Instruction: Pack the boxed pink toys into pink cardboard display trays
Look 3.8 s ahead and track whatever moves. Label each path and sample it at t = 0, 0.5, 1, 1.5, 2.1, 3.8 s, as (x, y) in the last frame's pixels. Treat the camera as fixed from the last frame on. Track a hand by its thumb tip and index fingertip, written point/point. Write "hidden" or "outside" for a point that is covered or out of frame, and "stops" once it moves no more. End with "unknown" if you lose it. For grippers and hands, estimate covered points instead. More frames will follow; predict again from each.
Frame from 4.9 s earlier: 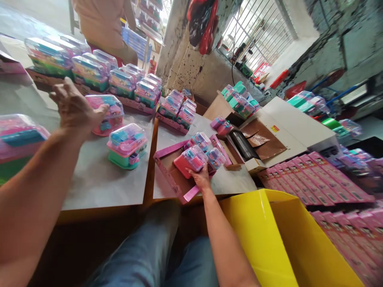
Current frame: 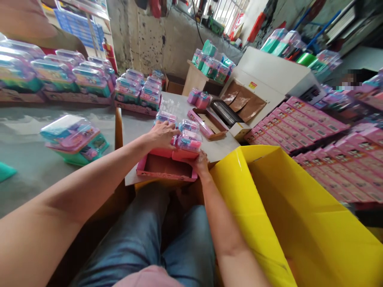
pink cardboard display tray: (169, 161) (169, 161) (169, 161) (169, 161) (171, 153) (168, 157)
pink toy box with clear lid: (163, 143) (165, 145) (164, 144) (165, 140) (165, 133) (165, 133)
pink toy box with clear lid: (188, 147) (192, 147) (189, 145) (190, 141) (191, 136) (191, 136)
green and pink toy box: (75, 140) (75, 140) (75, 140) (75, 140) (75, 140) (181, 151)
left hand: (178, 150)/(180, 135) (175, 149)/(180, 135) (175, 148)/(179, 135) (180, 151)/(184, 135) (167, 172)/(167, 175) (148, 160)/(151, 152)
right hand: (185, 157)/(197, 148) (178, 156)/(173, 151) (179, 158)/(173, 156) (182, 159)/(179, 156) (166, 154)/(160, 151) (178, 162)/(185, 147)

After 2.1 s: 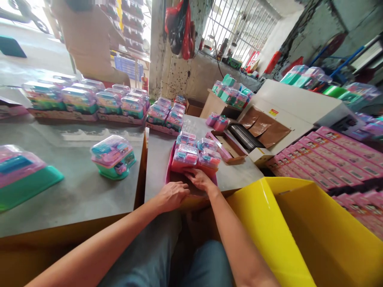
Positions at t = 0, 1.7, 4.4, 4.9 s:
pink cardboard display tray: (190, 175) (186, 179) (191, 184) (191, 184)
green and pink toy box: (113, 157) (199, 173) (183, 177) (182, 173)
green and pink toy box: (25, 175) (25, 175) hidden (216, 180)
left hand: (184, 194)/(183, 198) (166, 179)/(170, 170) (206, 169)/(209, 163) (203, 177)/(204, 170)
right hand: (184, 174)/(178, 171) (195, 184)/(203, 169) unknown

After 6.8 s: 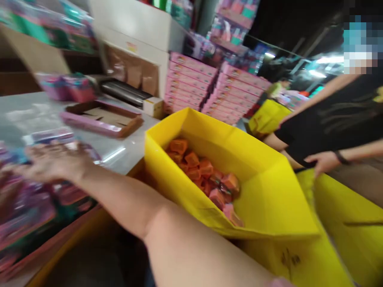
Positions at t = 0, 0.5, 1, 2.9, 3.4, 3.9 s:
pink cardboard display tray: (45, 223) (45, 223) (45, 223) outside hidden hidden
pink toy box with clear lid: (0, 181) (0, 181) (0, 181) outside hidden hidden
pink toy box with clear lid: (72, 158) (72, 158) (72, 158) outside hidden hidden
pink toy box with clear lid: (61, 140) (61, 140) (61, 140) outside hidden hidden
green and pink toy box: hidden hidden (29, 224) outside hidden hidden
green and pink toy box: hidden hidden (89, 190) (39, 238) hidden hidden

